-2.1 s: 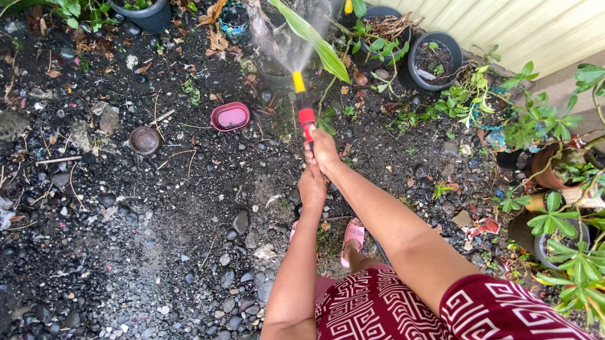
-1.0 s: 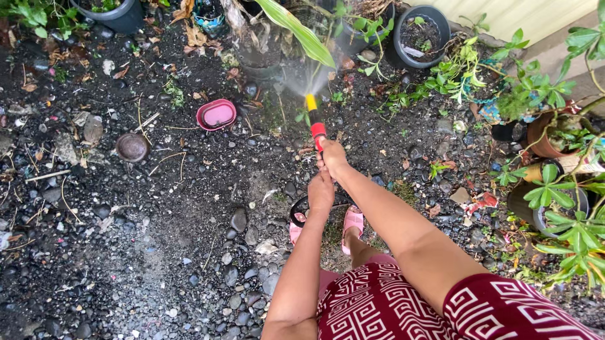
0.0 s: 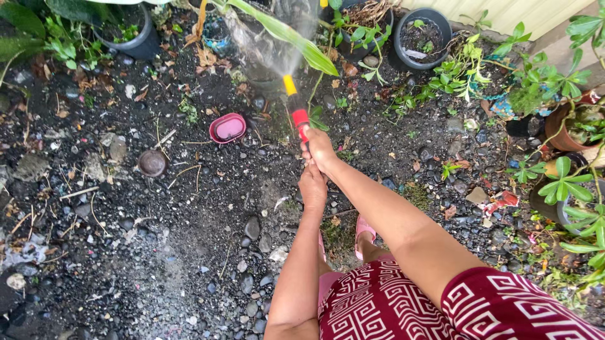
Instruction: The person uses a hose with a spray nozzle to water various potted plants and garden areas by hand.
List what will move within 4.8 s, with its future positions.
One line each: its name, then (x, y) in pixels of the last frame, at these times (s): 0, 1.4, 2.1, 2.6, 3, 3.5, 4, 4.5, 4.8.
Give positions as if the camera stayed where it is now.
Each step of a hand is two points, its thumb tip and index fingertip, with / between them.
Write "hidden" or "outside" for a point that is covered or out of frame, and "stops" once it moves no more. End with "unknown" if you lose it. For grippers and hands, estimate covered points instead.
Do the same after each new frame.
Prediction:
garden hose with red and yellow spray nozzle: (300, 115) (304, 106) (160, 136) (139, 98) (112, 110) (111, 108) (118, 114) (118, 143) (155, 133)
left hand: (312, 160)/(320, 167) (318, 151)/(328, 164) (210, 173)/(230, 172) (192, 154)/(212, 155) (173, 165)/(191, 166) (174, 161)/(195, 162) (179, 164)/(200, 165) (181, 179)/(202, 179) (195, 177)/(218, 178)
right hand: (306, 128)/(302, 137) (309, 119)/(305, 130) (175, 144)/(186, 157) (158, 114)/(167, 128) (136, 124)/(144, 135) (138, 123)/(144, 135) (143, 129)/(149, 138) (138, 150)/(154, 164) (171, 143)/(179, 154)

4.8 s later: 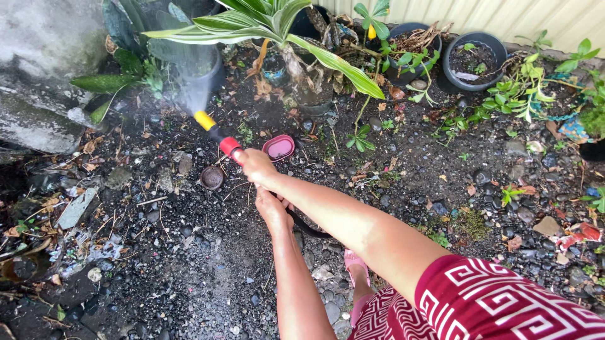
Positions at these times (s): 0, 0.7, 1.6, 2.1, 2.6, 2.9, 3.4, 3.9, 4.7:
garden hose with red and yellow spray nozzle: (227, 144) (258, 140) (300, 137) (359, 139) (328, 140) (323, 135) (363, 160) (351, 162) (357, 156)
left hand: (256, 183)/(275, 185) (280, 181)/(297, 184) (317, 179)/(329, 188) (357, 180)/(363, 196) (345, 182)/(356, 192) (345, 178)/(353, 190) (376, 197)/(384, 213) (368, 199)/(378, 213) (371, 197)/(382, 212)
right hand: (237, 154)/(242, 164) (265, 148)/(268, 160) (307, 150)/(306, 158) (360, 152)/(354, 159) (333, 150)/(332, 162) (330, 145)/(330, 159) (368, 169)/(365, 180) (358, 171)/(354, 182) (365, 166)/(362, 177)

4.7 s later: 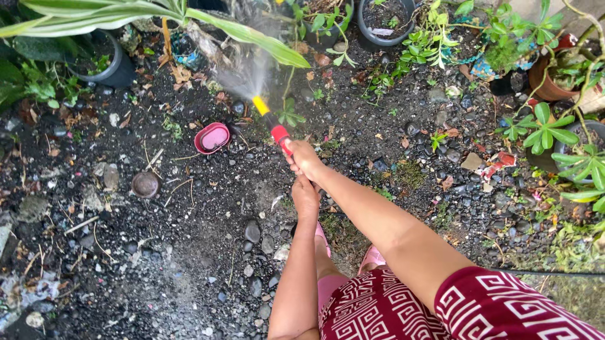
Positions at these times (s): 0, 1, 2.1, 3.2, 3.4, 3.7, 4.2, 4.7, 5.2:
garden hose with red and yellow spray nozzle: (278, 132) (268, 147) (452, 136) (264, 171) (264, 167) (334, 145) (399, 145) (250, 162) (269, 159)
left hand: (300, 171)/(315, 184) (297, 181)/(314, 189) (434, 178)/(430, 197) (285, 215)/(298, 221) (285, 211)/(298, 219) (336, 192)/(343, 206) (386, 190)/(385, 213) (271, 208)/(286, 216) (287, 205)/(300, 211)
right hand: (288, 142)/(288, 153) (279, 155)/(280, 165) (449, 149)/(437, 154) (272, 180)/(271, 192) (271, 176)/(270, 186) (338, 157)/(331, 166) (398, 159)/(387, 165) (260, 174)/(259, 184) (276, 171)/(275, 182)

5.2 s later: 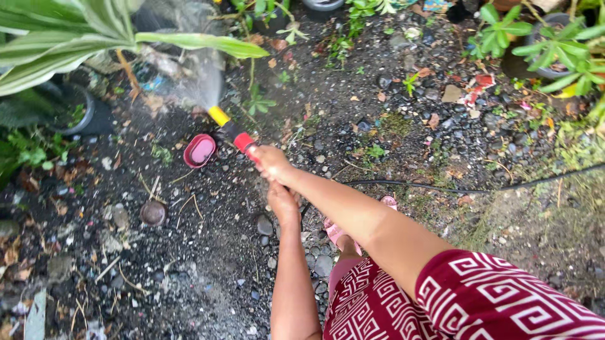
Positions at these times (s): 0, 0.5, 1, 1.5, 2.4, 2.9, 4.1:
garden hose with red and yellow spray nozzle: (242, 141) (371, 79) (337, 83) (211, 149) (353, 79) (395, 72) (140, 224)
left hand: (272, 178)/(287, 180) (372, 127)/(376, 146) (342, 133)/(354, 150) (247, 186)/(262, 189) (358, 128)/(367, 142) (389, 125)/(395, 143) (195, 241)/(210, 233)
right hand: (252, 150)/(255, 161) (375, 92)/(366, 103) (342, 97)/(336, 107) (223, 159)/(227, 168) (357, 93)/(351, 102) (397, 87)/(388, 96) (157, 224)/(173, 230)

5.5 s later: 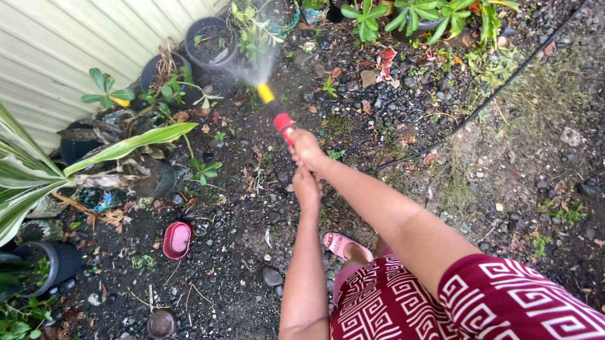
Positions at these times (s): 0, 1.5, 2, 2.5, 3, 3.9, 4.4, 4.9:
garden hose with red and yellow spray nozzle: (282, 121) (139, 295) (246, 152) (332, 102) (401, 80) (480, 79) (410, 73) (473, 57)
left hand: (299, 162)/(315, 172) (197, 296)/(208, 279) (274, 188)/(291, 194) (345, 148)/(355, 164) (402, 129)/(410, 147) (469, 124)/(473, 143) (412, 124)/(421, 139) (460, 113)/(463, 130)
right hand: (290, 132)/(288, 142) (158, 291)/(176, 288) (256, 162)/(256, 170) (339, 116)/(336, 125) (402, 96)/(396, 106) (477, 94)/(466, 101) (410, 89)/(404, 99) (468, 76)/(459, 85)

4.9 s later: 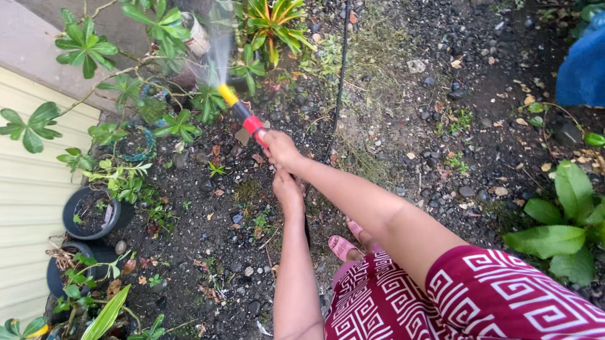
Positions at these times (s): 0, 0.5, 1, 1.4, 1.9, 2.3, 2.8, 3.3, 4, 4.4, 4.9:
garden hose with red and yellow spray nozzle: (251, 124) (266, 148) (260, 139) (301, 95) (324, 68) (316, 70) (309, 72) (312, 60) (332, 31) (346, 9) (337, 5)
left hand: (278, 165)/(293, 174) (288, 184)/(303, 191) (286, 170)/(301, 176) (325, 127)/(339, 133) (346, 100)/(361, 112) (340, 101)/(356, 112) (332, 102)/(347, 115) (336, 88)/(350, 99) (360, 54)/(374, 62) (373, 32)/(387, 43) (361, 34)/(373, 44)
right hand: (263, 135)/(264, 144) (273, 156)/(275, 165) (269, 147)/(272, 157) (309, 103)/(312, 114) (330, 80)/(330, 89) (323, 81)/(324, 91) (317, 83)/(318, 95) (319, 70)/(321, 82) (342, 42)/(342, 50) (354, 19)/(354, 29) (345, 18)/(346, 28)

